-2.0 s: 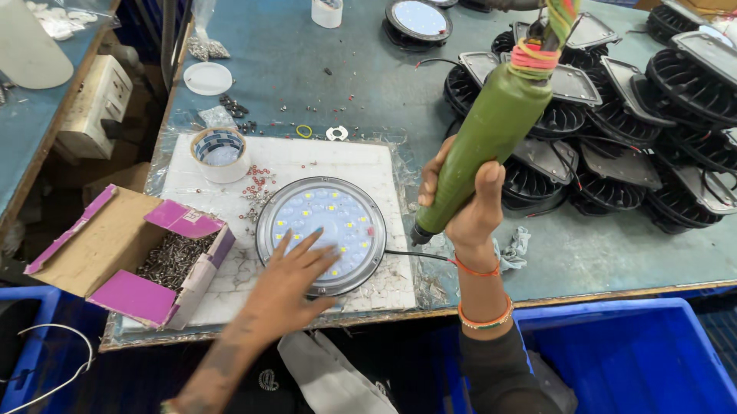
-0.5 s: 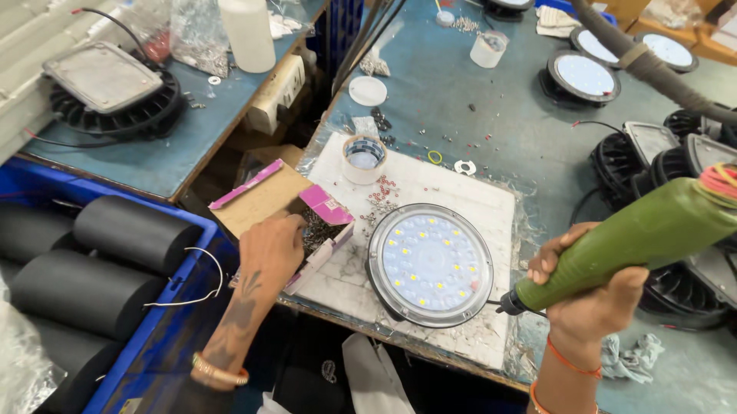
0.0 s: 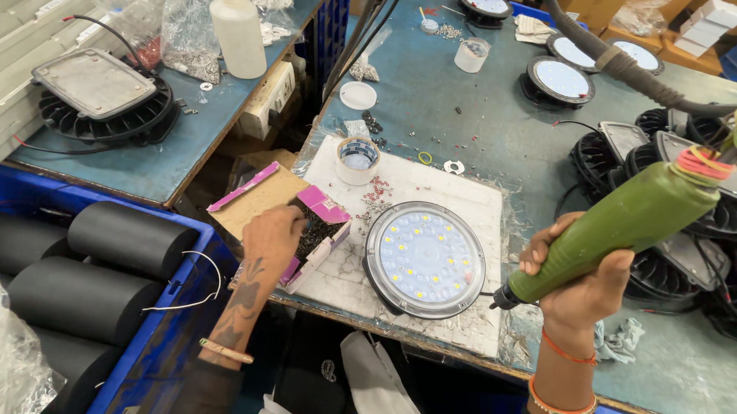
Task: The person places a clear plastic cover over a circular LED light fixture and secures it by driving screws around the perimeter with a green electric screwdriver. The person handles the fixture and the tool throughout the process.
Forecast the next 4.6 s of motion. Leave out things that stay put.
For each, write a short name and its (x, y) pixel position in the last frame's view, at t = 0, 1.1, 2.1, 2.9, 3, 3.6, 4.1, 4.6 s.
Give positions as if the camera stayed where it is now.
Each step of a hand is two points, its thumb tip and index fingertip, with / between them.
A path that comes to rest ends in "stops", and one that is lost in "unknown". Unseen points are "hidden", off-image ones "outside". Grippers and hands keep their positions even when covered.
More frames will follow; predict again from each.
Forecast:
green electric screwdriver: (613, 230) (573, 208) (570, 213) (554, 233) (559, 232) (538, 240) (543, 240) (549, 240)
left hand: (301, 222)/(301, 220) (424, 289)/(429, 295) (439, 290)/(449, 299) (445, 297)/(453, 285) (443, 298)/(453, 284) (448, 302)/(451, 282) (449, 304)/(451, 281) (445, 298)/(454, 263)
right hand: (635, 267)/(561, 246) (604, 245)/(512, 221) (597, 243)/(513, 223) (553, 259)/(506, 231) (558, 262)/(508, 233) (526, 266)/(491, 239) (534, 266)/(494, 238) (535, 266)/(500, 240)

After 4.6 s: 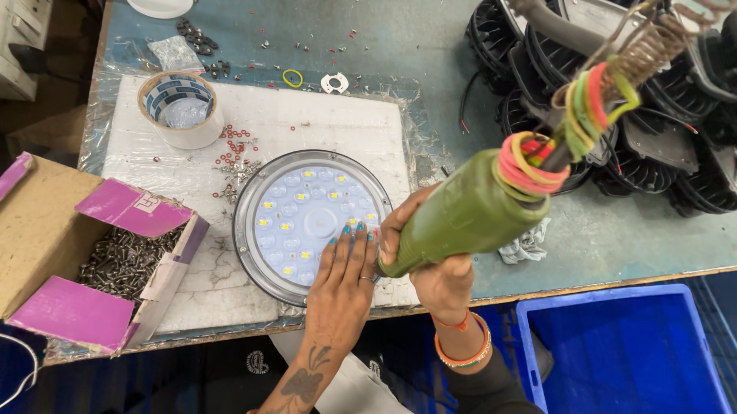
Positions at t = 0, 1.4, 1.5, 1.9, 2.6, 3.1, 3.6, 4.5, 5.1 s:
green electric screwdriver: (470, 210) (458, 197) (477, 205) (476, 216) (492, 168) (561, 160) (561, 160) (526, 178) (548, 174)
round LED light fixture with clear cover: (313, 227) (318, 218) (317, 218) (315, 214) (316, 215) (315, 217) (317, 245) (324, 230) (324, 230)
left hand: (368, 276)/(368, 235) (339, 173)/(319, 138) (332, 171)/(318, 139) (319, 157)/(311, 129) (325, 165)/(314, 135) (373, 260)/(363, 214) (312, 248)/(264, 202) (159, 238)/(167, 232) (202, 258)/(191, 250)
right hand: (459, 263)/(412, 214) (476, 246)/(419, 199) (489, 259)/(422, 210) (481, 260)/(422, 215) (513, 207)/(448, 166) (596, 204)/(501, 164) (580, 216)/(492, 173) (567, 219)/(475, 184) (603, 214)/(476, 190)

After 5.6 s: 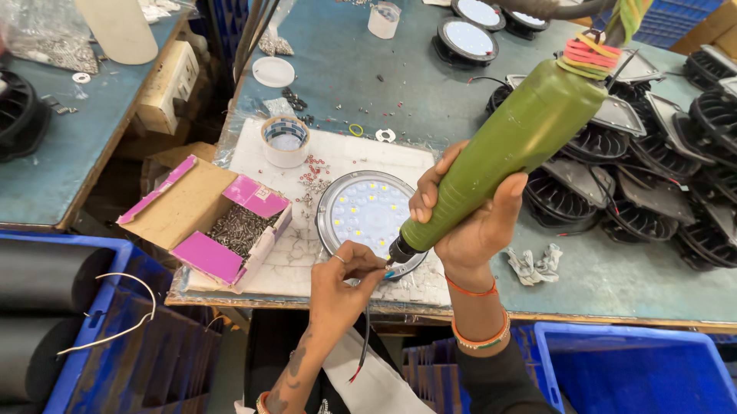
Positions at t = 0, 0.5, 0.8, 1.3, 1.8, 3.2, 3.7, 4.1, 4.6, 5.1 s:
green electric screwdriver: (504, 152) (505, 159) (504, 161) (491, 172) (473, 186) (447, 154) (435, 174) (433, 170) (469, 169) (463, 167)
left hand: (382, 272)/(374, 261) (382, 271)/(373, 261) (382, 270)/(374, 260) (391, 269)/(386, 245) (384, 273)/(389, 245) (357, 286)/(367, 266) unknown
right hand: (536, 181)/(446, 174) (531, 189)/(448, 181) (530, 192)/(447, 184) (502, 205)/(445, 185) (475, 215)/(436, 191) (467, 197)/(439, 199) (437, 200)/(423, 187) (449, 208)/(412, 205) (484, 198)/(421, 185) (479, 195)/(419, 185)

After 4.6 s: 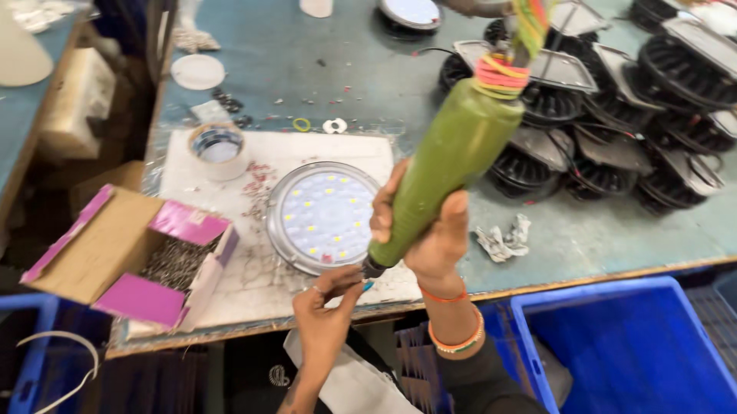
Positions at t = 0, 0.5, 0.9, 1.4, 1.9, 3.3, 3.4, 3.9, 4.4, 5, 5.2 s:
green electric screwdriver: (447, 167) (440, 166) (427, 161) (423, 171) (418, 171) (412, 181) (416, 183) (416, 188) (425, 209) (512, 157) (495, 164)
left hand: (359, 286)/(353, 267) (358, 280)/(355, 262) (356, 275)/(358, 259) (356, 286)/(356, 261) (359, 286)/(357, 261) (343, 254)/(345, 223) (349, 257)/(344, 223) (361, 265)/(340, 222) (362, 271)/(341, 226) (380, 285)/(354, 230) (386, 259)/(361, 216)
right hand: (468, 201)/(395, 188) (463, 199)/(393, 189) (442, 194)/(385, 177) (427, 206)/(379, 193) (415, 202)/(377, 193) (411, 210)/(376, 197) (413, 210)/(378, 199) (420, 200)/(386, 197) (433, 235)/(390, 210) (526, 186)/(472, 166) (509, 191)/(455, 174)

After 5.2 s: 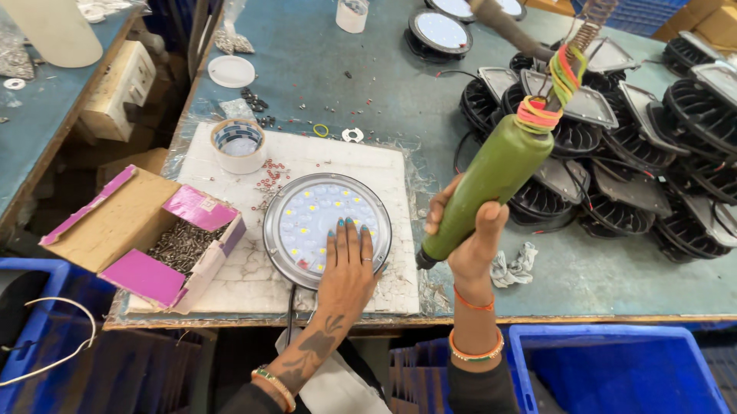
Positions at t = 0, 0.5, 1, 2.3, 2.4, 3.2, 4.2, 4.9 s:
green electric screwdriver: (489, 184) (464, 177) (451, 180) (470, 196) (461, 199) (428, 190) (435, 186) (433, 195)
small metal screw: hidden hidden hidden hidden hidden (346, 298) (358, 294) (361, 288)
left hand: (383, 272)/(362, 226) (350, 293)/(349, 259) (350, 288)/(353, 268) (229, 251)/(239, 252) (283, 277)/(293, 284) (338, 299)/(347, 299) (355, 300)/(357, 294) (359, 295)/(360, 285)
right hand: (498, 211)/(452, 192) (469, 211)/(427, 191) (454, 214)/(417, 194) (496, 219)/(429, 208) (496, 226)/(414, 213) (457, 221)/(382, 207) (462, 216)/(390, 208) (442, 230)/(392, 210)

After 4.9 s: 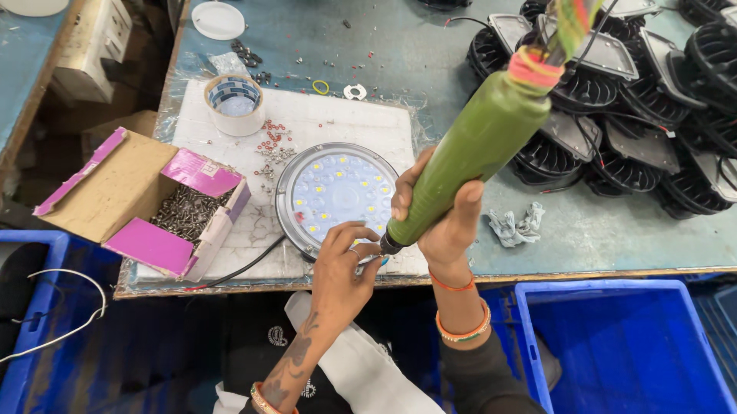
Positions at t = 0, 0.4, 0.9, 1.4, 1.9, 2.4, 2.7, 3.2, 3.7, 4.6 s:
green electric screwdriver: (470, 155) (454, 169) (447, 171) (441, 171) (459, 184) (490, 204) (477, 186) (475, 187) (480, 198) (471, 204)
left hand: (378, 262)/(379, 252) (376, 268)/(378, 248) (373, 261)/(373, 247) (373, 261)/(371, 230) (366, 244)/(368, 214) (364, 239)/(368, 213) (368, 253)/(375, 234) (373, 257)/(376, 241) (370, 255)/(373, 225) (376, 260)/(379, 238)
right hand: (484, 193)/(419, 172) (461, 204)/(411, 178) (448, 206)/(404, 179) (440, 207)/(397, 185) (450, 214)/(414, 191) (485, 238)/(439, 200) (484, 222)/(439, 190) (486, 224)/(435, 188) (495, 233)/(442, 195) (485, 247)/(429, 200)

